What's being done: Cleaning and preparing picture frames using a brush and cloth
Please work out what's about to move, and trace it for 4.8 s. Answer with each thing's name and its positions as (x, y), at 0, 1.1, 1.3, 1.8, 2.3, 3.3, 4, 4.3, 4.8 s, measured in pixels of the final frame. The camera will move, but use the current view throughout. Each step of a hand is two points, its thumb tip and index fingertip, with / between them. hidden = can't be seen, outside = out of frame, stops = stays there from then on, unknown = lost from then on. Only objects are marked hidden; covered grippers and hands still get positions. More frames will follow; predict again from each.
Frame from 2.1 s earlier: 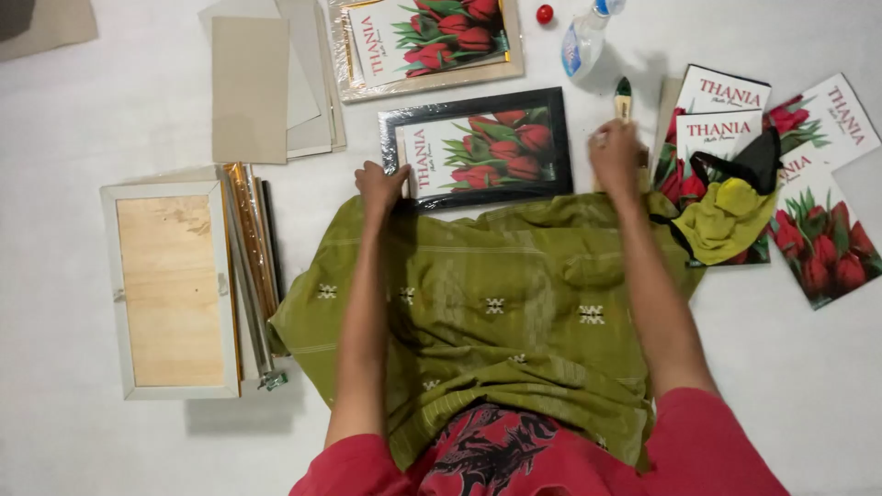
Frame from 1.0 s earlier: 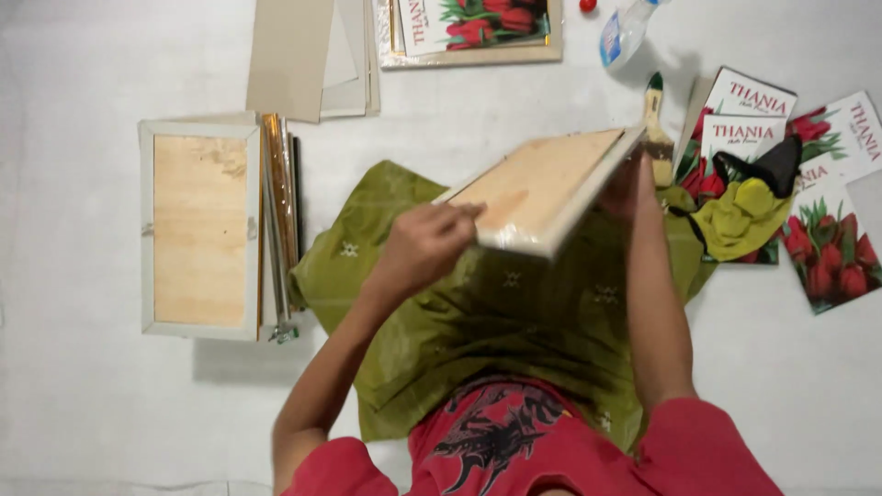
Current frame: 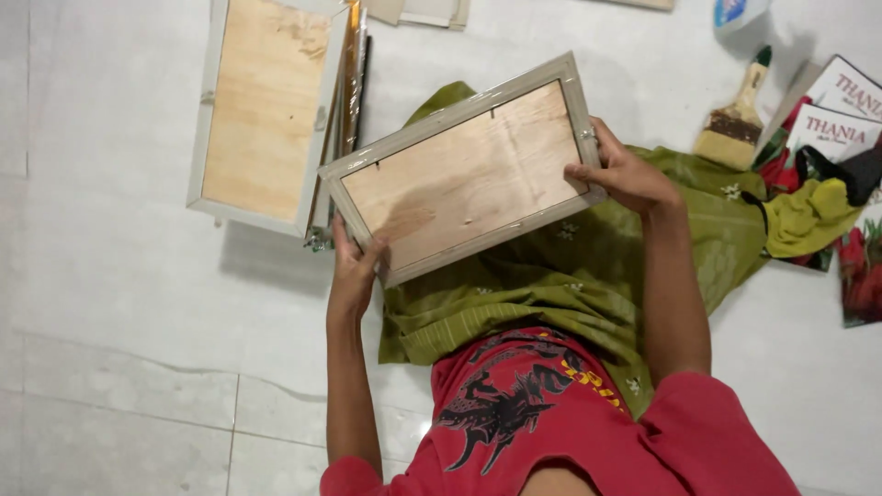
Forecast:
black picture frame with wooden back: (462, 171) (183, 110) (184, 111) (211, 159) stops
beige picture frame with gold trim: (642, 4) (642, 4) (642, 4) (642, 4) (642, 4) (642, 4) (642, 4) outside outside
left hand: (386, 238)/(344, 209) (169, 193)/(174, 219) (168, 205)/(154, 227) (418, 81)/(397, 69) (501, 7)/outside (468, 36)/(441, 6) (470, 58)/(451, 34) (472, 7)/outside (462, 2)/(431, 1)
right hand: (566, 169)/(566, 115) (233, 17)/outside (241, 22)/outside (596, 36)/(612, 29) (600, 4)/outside outside (590, 21)/(610, 4) (622, 20)/(638, 24) (630, 19)/(637, 25)

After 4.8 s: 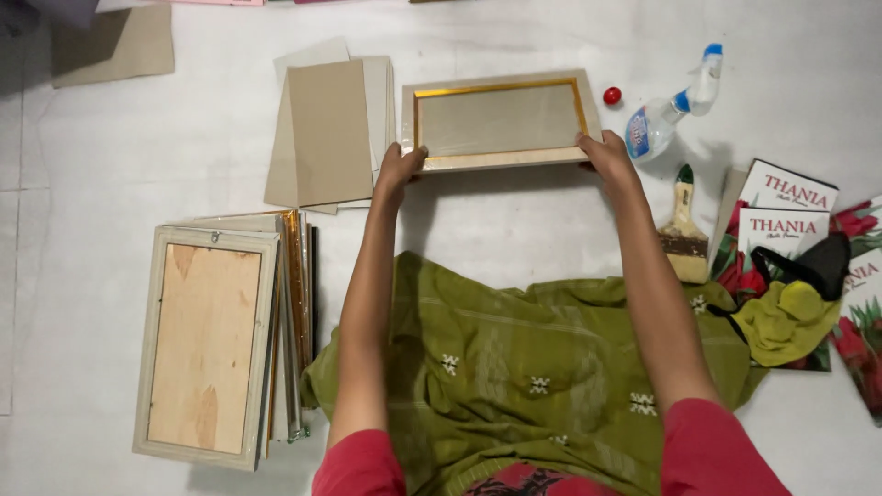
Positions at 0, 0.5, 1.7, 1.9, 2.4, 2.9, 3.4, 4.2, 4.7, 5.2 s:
beige picture frame with gold trim: (500, 121) (514, 232) (521, 229) stops
wooden paintbrush with green tip: (684, 231) (684, 231) (684, 231) (684, 231) (657, 263) (662, 233) (519, 252) (565, 301) (544, 294) (507, 267)
left hand: (424, 148)/(397, 147) (402, 229)/(396, 232) (423, 212)/(416, 215) (391, 227)/(386, 243) (373, 228)/(376, 246) (374, 249)/(381, 268) stops
right hand: (581, 135)/(589, 136) (608, 239)/(611, 214) (596, 195)/(612, 185) (655, 213)/(691, 200) (626, 241)/(661, 241) (637, 203)/(643, 196) (524, 263)/(510, 233) (555, 300)/(539, 274) (536, 298)/(527, 272) (508, 272)/(489, 241)

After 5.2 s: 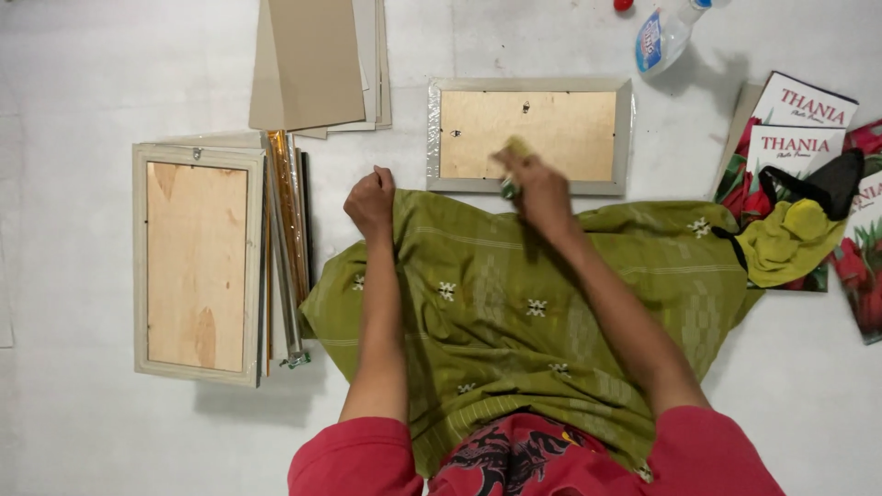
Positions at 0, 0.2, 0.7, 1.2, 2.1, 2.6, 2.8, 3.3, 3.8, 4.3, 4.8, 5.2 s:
wooden paintbrush with green tip: (513, 165) (498, 178) (514, 149) (650, 63) (515, 93) (511, 59) (457, 117) (464, 48) (495, 93) (460, 168) (574, 153) (559, 170)
right hand: (511, 185)/(491, 152) (484, 199)/(465, 173) (512, 170)/(516, 157) (639, 69)/(650, 59) (517, 112)/(508, 93) (506, 74)/(524, 72) (444, 131)/(450, 120) (454, 66)/(469, 59) (485, 100)/(493, 97) (464, 183)/(439, 156) (563, 158)/(570, 145) (552, 177)/(557, 145)

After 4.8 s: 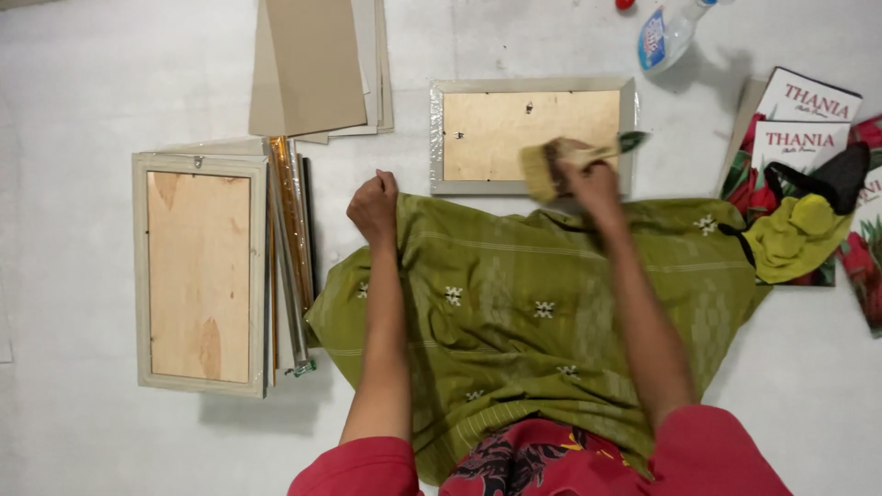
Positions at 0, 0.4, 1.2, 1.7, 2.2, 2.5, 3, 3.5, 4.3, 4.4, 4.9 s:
wooden paintbrush with green tip: (573, 160) (558, 178) (616, 167) (528, 139) (578, 98) (506, 137) (505, 101) (498, 77) (425, 110) (434, 90) (443, 204)
right hand: (562, 164)/(569, 151) (552, 184)/(557, 152) (610, 172)/(615, 150) (512, 145)/(520, 150) (576, 106)/(574, 97) (485, 151)/(496, 151) (509, 114)/(500, 95) (497, 92)/(492, 75) (419, 120)/(430, 111) (425, 101)/(433, 99) (454, 212)/(432, 190)

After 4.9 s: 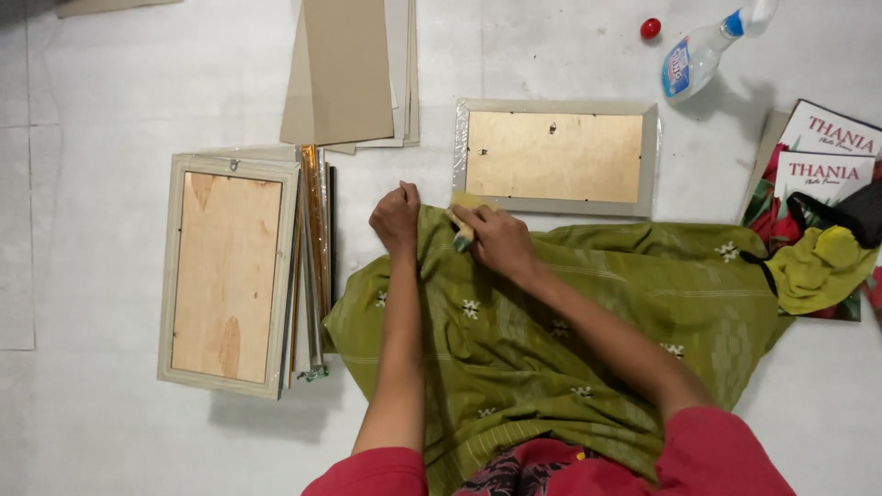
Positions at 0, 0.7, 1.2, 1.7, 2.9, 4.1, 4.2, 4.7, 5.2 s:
wooden paintbrush with green tip: (464, 220) (451, 200) (574, 192) (669, 194) (623, 113) (572, 123) (608, 105) (542, 134) (484, 163)
right hand: (475, 229)/(454, 207) (435, 207)/(447, 202) (578, 198)/(560, 182) (649, 197)/(656, 177) (616, 125)/(620, 117) (568, 126)/(574, 128) (602, 107)/(604, 97) (546, 150)/(541, 132) (484, 180)/(484, 169)

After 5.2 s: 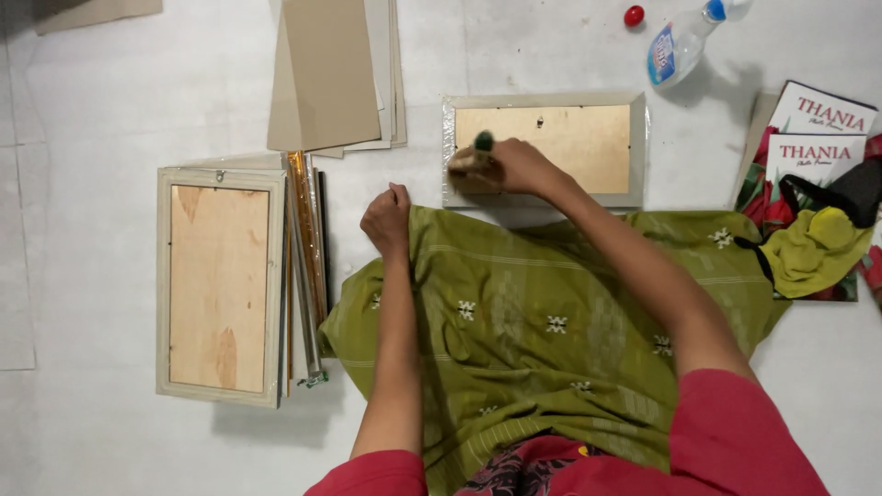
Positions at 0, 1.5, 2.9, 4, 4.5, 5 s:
wooden paintbrush with green tip: (473, 163) (482, 167) (517, 183) (537, 109) (502, 107) (629, 153)
right hand: (473, 179)/(472, 169) (471, 185)/(481, 189) (509, 175)/(502, 179) (528, 108)/(522, 93) (498, 105)/(492, 82) (606, 166)/(620, 158)

